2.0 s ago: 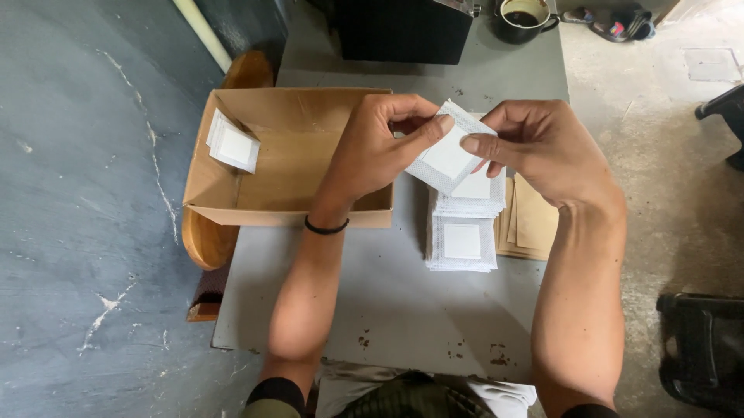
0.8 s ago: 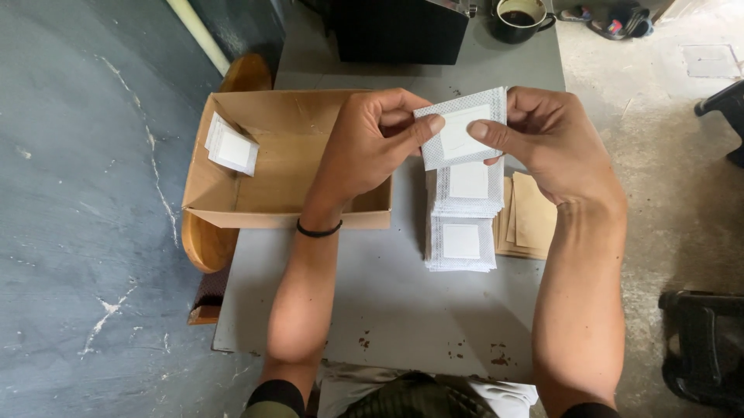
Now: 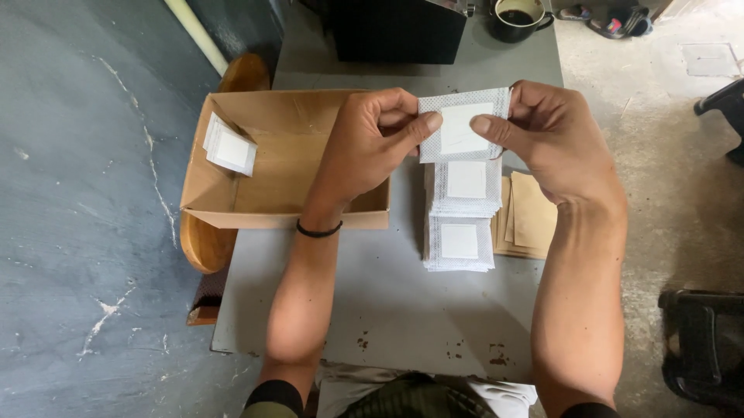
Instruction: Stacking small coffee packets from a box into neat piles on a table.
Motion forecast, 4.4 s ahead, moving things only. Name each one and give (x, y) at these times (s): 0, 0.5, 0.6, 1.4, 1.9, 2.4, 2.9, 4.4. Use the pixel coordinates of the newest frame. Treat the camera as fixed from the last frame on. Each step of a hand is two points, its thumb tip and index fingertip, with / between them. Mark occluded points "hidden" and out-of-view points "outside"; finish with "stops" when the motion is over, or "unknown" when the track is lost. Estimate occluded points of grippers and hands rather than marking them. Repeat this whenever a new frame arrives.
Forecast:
white coffee filter packet: (464, 125) (458, 129) (458, 136) (438, 131) (466, 141) (452, 188) (459, 241) (459, 238)
left hand: (440, 118)/(425, 135) (443, 130)/(438, 122) (442, 137)/(440, 127) (433, 130)/(424, 133) (458, 153)/(436, 151) (428, 184)/(401, 194) (431, 235)/(430, 236) (431, 232)/(425, 240)
right hand: (473, 121)/(495, 134) (480, 117)/(490, 135) (477, 119)/(487, 115) (427, 172)/(442, 135) (473, 134)/(486, 148) (472, 181)/(474, 187) (478, 237)/(503, 236) (479, 233)/(494, 243)

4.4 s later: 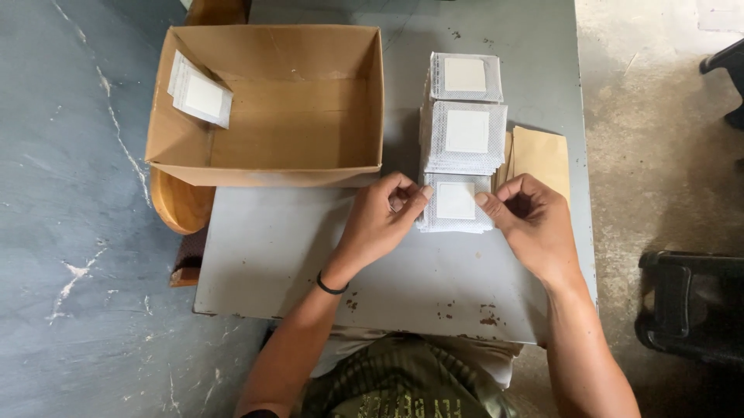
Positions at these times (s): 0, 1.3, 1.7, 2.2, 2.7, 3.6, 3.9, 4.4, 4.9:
white coffee filter packet: (203, 98) hidden (229, 111) (236, 80) (330, 78) (435, 103) (429, 98) (433, 92) (426, 90)
left hand: (427, 193)/(419, 201) (221, 106)/(226, 77) (207, 99)/(225, 88) (222, 78)/(226, 83) (324, 71)/(334, 71) (437, 46)/(437, 82) (428, 28)/(412, 82) (437, 46)/(393, 85) (424, 49)/(432, 57)
right hand: (478, 194)/(493, 205) (263, 146)/(281, 155) (263, 141)/(272, 146) (274, 137)/(281, 139) (365, 84)/(367, 85) (453, 71)/(457, 88) (461, 57)/(464, 90) (470, 50)/(463, 62) (453, 105)/(438, 84)

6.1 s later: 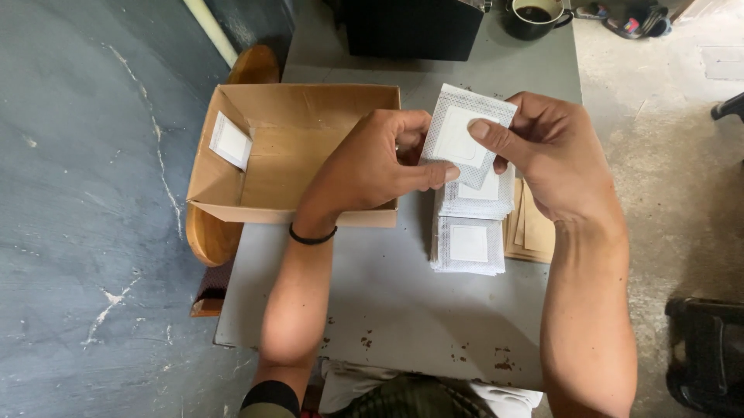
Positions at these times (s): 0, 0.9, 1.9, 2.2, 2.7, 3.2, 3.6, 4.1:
white coffee filter packet: (467, 136) (472, 139) (474, 138) (462, 153) (461, 147) (479, 135) (489, 140) (487, 152)
left hand: (454, 174)/(459, 153) (443, 145)/(444, 137) (449, 137)/(446, 144) (457, 133)/(464, 137) (469, 141)/(463, 147) (474, 167)/(479, 132) (473, 167)/(466, 161) (459, 153)/(452, 131)
right hand: (472, 126)/(486, 140) (469, 162)/(477, 150) (471, 162)/(484, 152) (462, 166)/(464, 151) (461, 154)/(461, 150) (484, 141)/(491, 137) (489, 144)/(500, 106) (487, 150)/(489, 124)

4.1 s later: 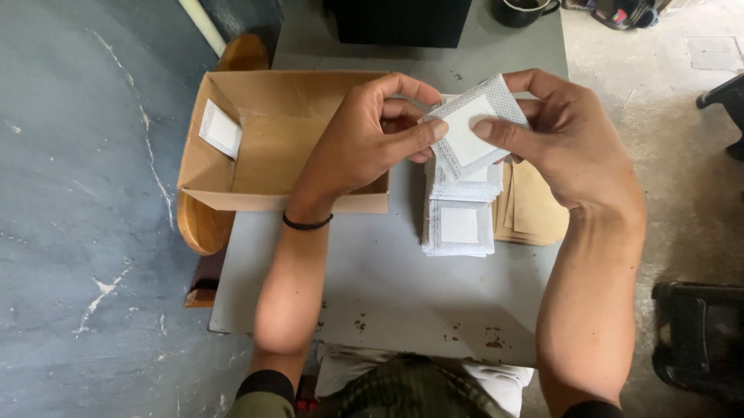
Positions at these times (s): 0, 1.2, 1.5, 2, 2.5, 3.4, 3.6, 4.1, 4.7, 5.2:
white coffee filter packet: (474, 128) (461, 226) stops
white coffee filter packet: (221, 129) (221, 129) (221, 129) (221, 129) (221, 129) (221, 129) (224, 127) (232, 122) (240, 117) (270, 110)
left hand: (447, 127)/(440, 108) (439, 219)/(425, 210) (440, 217)/(425, 209) (438, 216)/(424, 210) (434, 220)/(423, 219) (215, 128)/(222, 125) (230, 137)/(237, 121) (228, 147)/(242, 121) (222, 143)/(235, 115) (292, 104)/(288, 113)
right hand: (474, 126)/(476, 101) (483, 228)/(502, 221) (481, 228)/(501, 223) (480, 228)/(501, 225) (485, 230)/(506, 228) (285, 182)/(294, 184) (271, 166)/(281, 171) (280, 177)/(284, 181) (276, 177)/(284, 181) (328, 137)/(337, 94)

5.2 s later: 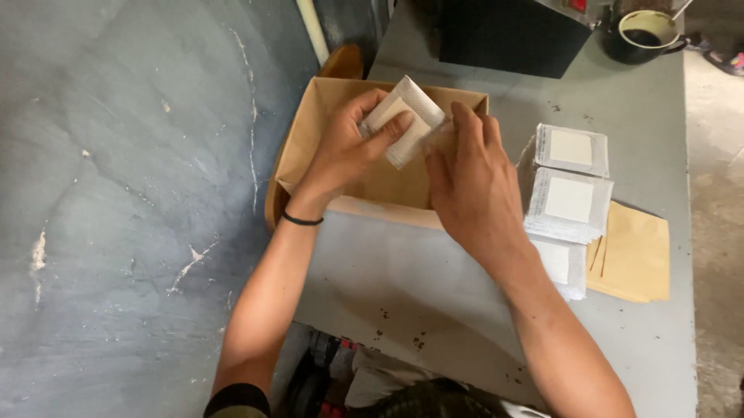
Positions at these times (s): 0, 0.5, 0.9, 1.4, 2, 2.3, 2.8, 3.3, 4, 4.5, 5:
white coffee filter packet: (402, 121) (547, 167) (592, 162) (579, 160) (596, 130) (590, 151) (616, 129) (590, 146) (583, 146) (584, 146) (607, 145)
left hand: (410, 116)/(401, 123) (548, 148)/(554, 148) (595, 132)/(579, 154) (592, 116)/(569, 147) (573, 136)/(561, 126) (587, 126)/(574, 112) (574, 116)/(572, 121) (574, 138)/(574, 147) (555, 154)/(561, 154) (557, 153)/(553, 156) (579, 127)/(573, 136)
right hand: (436, 151)/(453, 111) (554, 159)/(558, 161) (599, 151)/(606, 153) (579, 159)/(587, 166) (580, 172)/(590, 148) (562, 174)/(559, 150) (564, 159)/(554, 146) (570, 165)/(575, 156) (584, 148)/(600, 147) (610, 136)/(605, 141) (594, 161)/(597, 150)

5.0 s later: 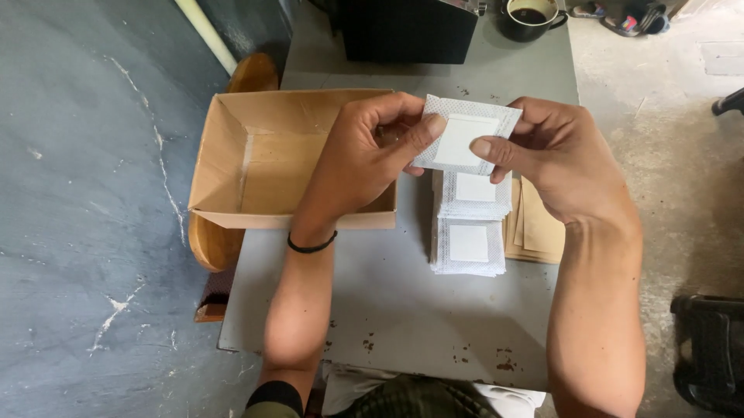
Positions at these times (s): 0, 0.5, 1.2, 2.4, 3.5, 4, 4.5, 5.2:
white coffee filter packet: (465, 137) (461, 143) (464, 146) (478, 230) (469, 242) stops
left hand: (442, 122)/(447, 129) (456, 135)/(459, 127) (459, 129)/(459, 115) (451, 218)/(453, 212) (440, 223)/(425, 222) (426, 229)/(425, 203) (434, 230)/(439, 198) (438, 233)/(436, 197)
right hand: (474, 148)/(476, 138) (452, 166)/(456, 153) (456, 160)/(454, 144) (496, 235)/(507, 209) (486, 243)/(507, 244) (548, 224)/(527, 195) (536, 226)/(497, 191) (537, 225)/(498, 195)

